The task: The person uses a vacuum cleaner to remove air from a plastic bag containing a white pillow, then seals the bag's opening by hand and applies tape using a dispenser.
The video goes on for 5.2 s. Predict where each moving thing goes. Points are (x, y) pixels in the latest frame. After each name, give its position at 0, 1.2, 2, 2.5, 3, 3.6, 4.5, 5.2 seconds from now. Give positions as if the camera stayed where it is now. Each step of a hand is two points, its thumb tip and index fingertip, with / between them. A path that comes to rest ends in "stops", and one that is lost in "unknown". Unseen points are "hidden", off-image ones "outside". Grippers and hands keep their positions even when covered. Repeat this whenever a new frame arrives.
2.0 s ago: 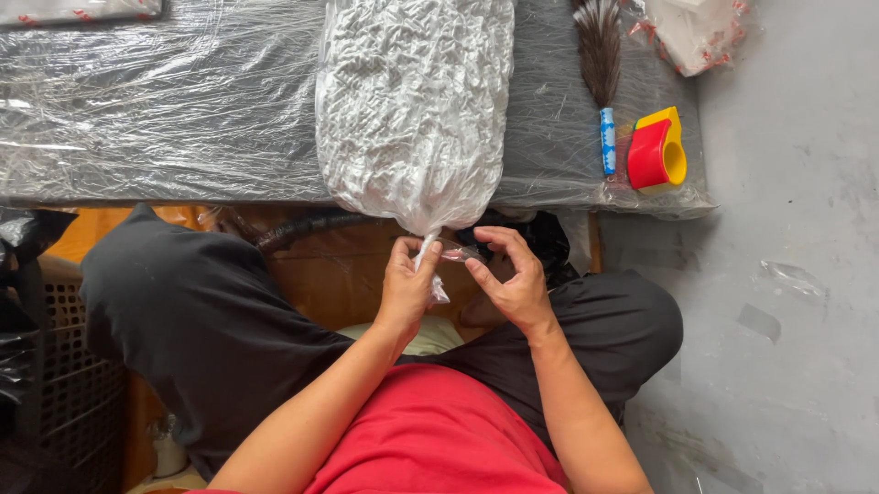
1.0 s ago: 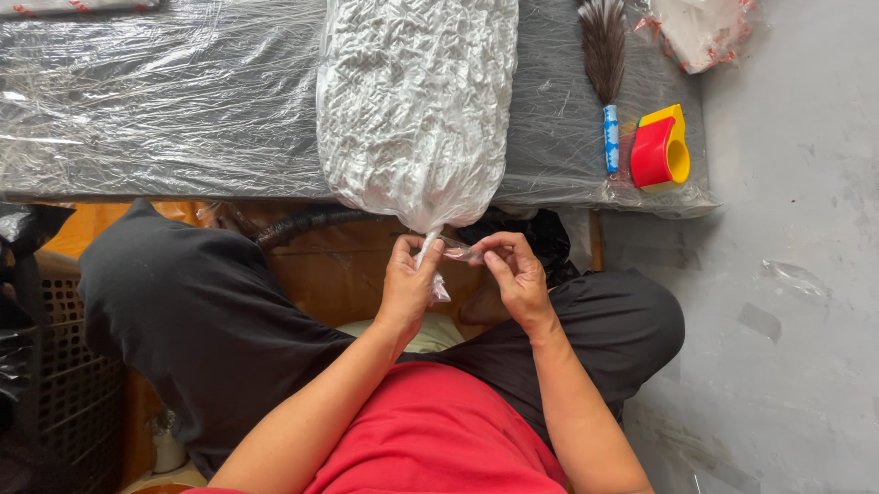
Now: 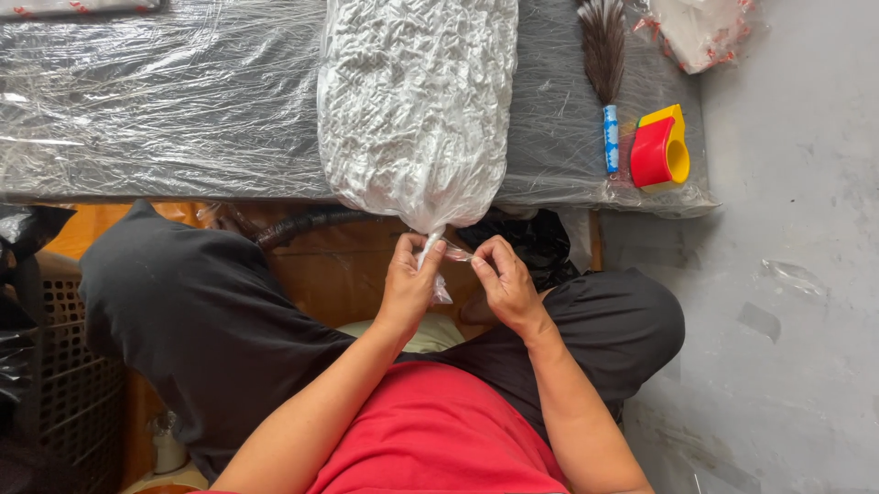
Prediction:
white pillow in clear plastic bag: (418, 110) (419, 108) (420, 107) (421, 115) (417, 109) (423, 92) (427, 79) (440, 77)
left hand: (442, 242)/(436, 247) (442, 241)/(437, 247) (439, 245)/(443, 256) (430, 252)/(440, 263) (427, 254)/(425, 260) (422, 251)/(426, 251) (437, 247)/(443, 252) (442, 232)/(444, 249)
right hand: (476, 256)/(477, 262) (471, 263)/(472, 248) (453, 252)/(450, 259) (422, 249)/(420, 253) (418, 238)/(417, 252) (400, 268)/(413, 242) (458, 248)/(447, 243) (451, 247)/(456, 240)

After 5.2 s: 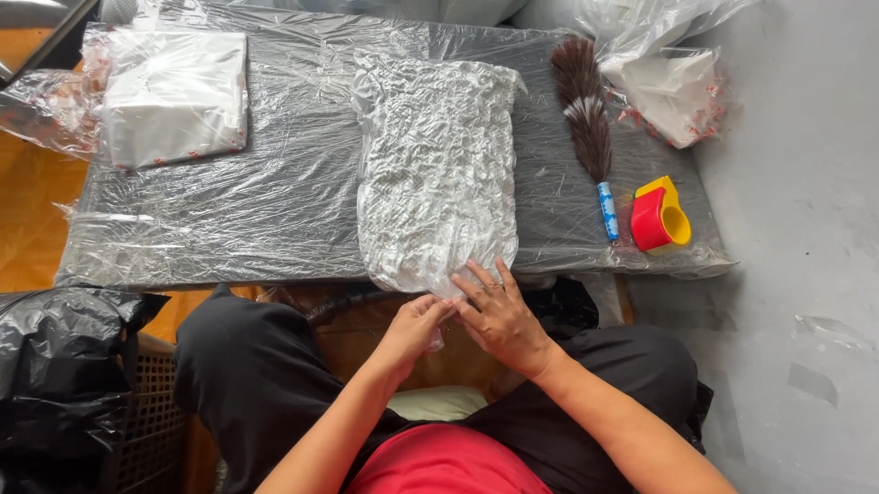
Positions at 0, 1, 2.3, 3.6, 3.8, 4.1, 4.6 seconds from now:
white pillow in clear plastic bag: (438, 176) (438, 151) (443, 124) (433, 148) stops
left hand: (451, 298)/(455, 313) (453, 262)/(455, 244) (447, 209)/(478, 159) (446, 242)/(449, 206) (443, 223)/(447, 194) (444, 218)/(441, 175) (436, 235)/(452, 174)
right hand: (455, 309)/(458, 302) (467, 265)/(465, 252) (465, 209)/(468, 179) (454, 232)/(449, 191) (453, 229)/(449, 187) (452, 218)/(447, 186) (455, 209)/(456, 191)

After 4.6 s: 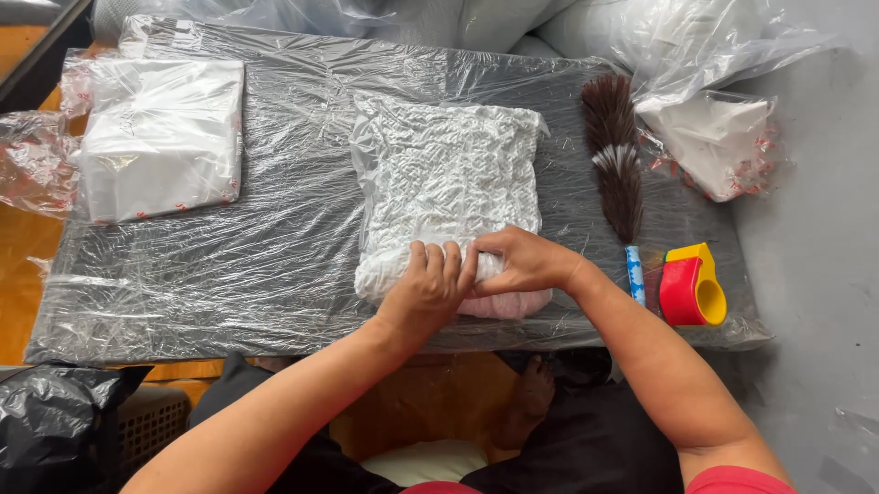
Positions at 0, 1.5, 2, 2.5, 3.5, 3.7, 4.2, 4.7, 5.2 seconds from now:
white pillow in clear plastic bag: (450, 210) (450, 232) (453, 223) (455, 226) (454, 262) (464, 250) (463, 236) (466, 239) (475, 217)
left hand: (448, 305)/(470, 247) (459, 322)/(452, 269) (480, 282)/(456, 244) (469, 314)/(474, 220) (482, 326)/(473, 253) (488, 289)/(471, 235) (495, 231)/(466, 205) (489, 198)/(457, 204) (486, 151)/(462, 158)
right hand: (472, 293)/(474, 271) (485, 324)/(487, 262) (496, 285)/(470, 240) (489, 283)/(476, 235) (495, 331)/(502, 249) (496, 300)/(500, 234) (496, 252)/(498, 210) (477, 177)/(486, 186) (484, 141)/(476, 163)

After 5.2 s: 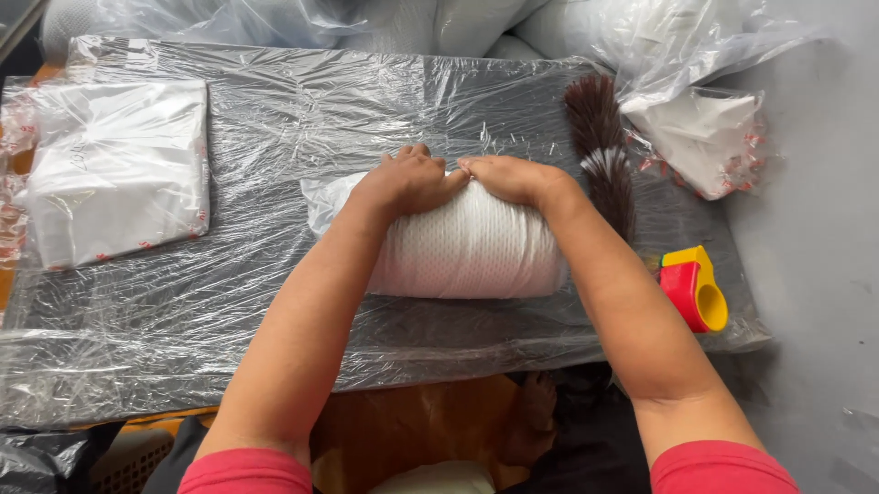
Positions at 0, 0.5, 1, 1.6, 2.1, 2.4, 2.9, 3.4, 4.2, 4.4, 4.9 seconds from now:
white pillow in clear plastic bag: (460, 237) (451, 222) (444, 235) (448, 314) (459, 335) (457, 330) (474, 277) (483, 272) (482, 262) stops
left hand: (467, 169)/(443, 175) (466, 139)/(434, 168) (458, 162)/(426, 182) (446, 408)/(443, 264) (449, 414)/(445, 312) (447, 414)/(441, 320) (468, 345)/(482, 268) (462, 336)/(492, 254) (479, 293)/(513, 267) (480, 300)/(513, 275) (477, 299)/(513, 281)
right hand: (464, 158)/(458, 179) (429, 156)/(462, 171) (441, 162)/(452, 176) (470, 324)/(470, 282) (449, 389)/(482, 299) (469, 407)/(483, 283) (489, 336)/(506, 270) (492, 332)/(510, 271) (500, 307)/(539, 259) (535, 334)/(581, 272) (657, 296)/(680, 298)

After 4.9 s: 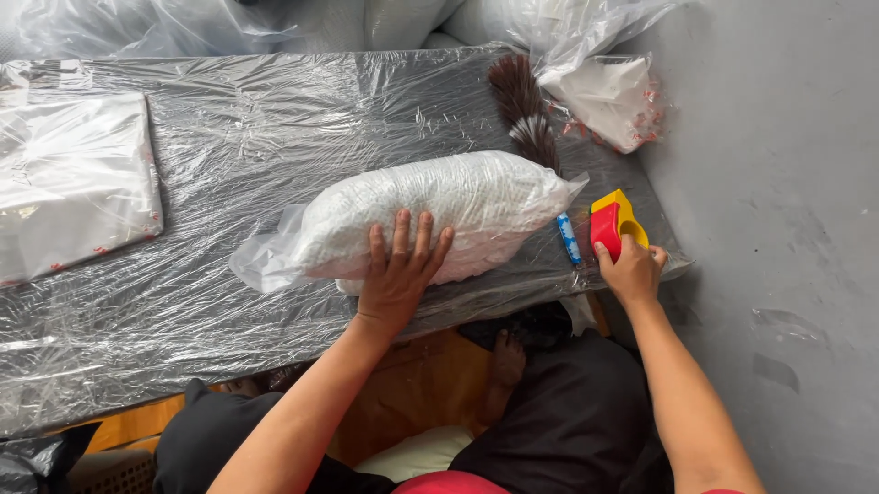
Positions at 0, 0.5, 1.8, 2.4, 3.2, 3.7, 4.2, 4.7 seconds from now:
white pillow in clear plastic bag: (423, 220) (426, 221) (403, 229) (407, 229) (418, 213) (432, 217) (457, 259) (467, 278)
red and yellow tape dispenser: (617, 228) (693, 224) (460, 213) (445, 215) (459, 288) (473, 369) (496, 419) (490, 419)
left hand: (426, 253)/(453, 229) (425, 255)/(452, 229) (431, 254)/(443, 229) (422, 249)/(434, 218) (414, 231)/(428, 204) (434, 232)/(440, 202) (454, 273)/(469, 243) (463, 313)/(478, 274)
right hand: (596, 245)/(617, 244) (737, 232)/(717, 240) (463, 193)/(468, 216) (419, 191)/(436, 220) (468, 292)/(463, 312) (474, 395)/(468, 402) (502, 448)/(494, 446) (498, 440)/(492, 445)

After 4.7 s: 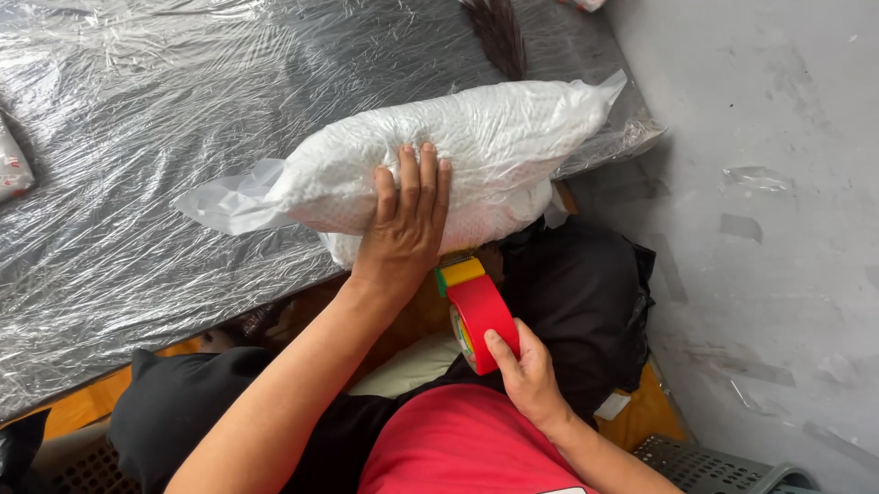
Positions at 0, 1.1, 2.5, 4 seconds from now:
white pillow in clear plastic bag: (433, 167) (440, 178) (428, 154) (422, 147)
red and yellow tape dispenser: (478, 316) (470, 320) (596, 105) (596, 105)
left hand: (434, 209)/(444, 161) (458, 240)/(454, 179) (452, 236)/(435, 134) (456, 230)/(455, 131)
right hand: (489, 334)/(483, 339) (464, 313)/(462, 333) (621, 65)/(626, 43) (423, 85)/(426, 87)

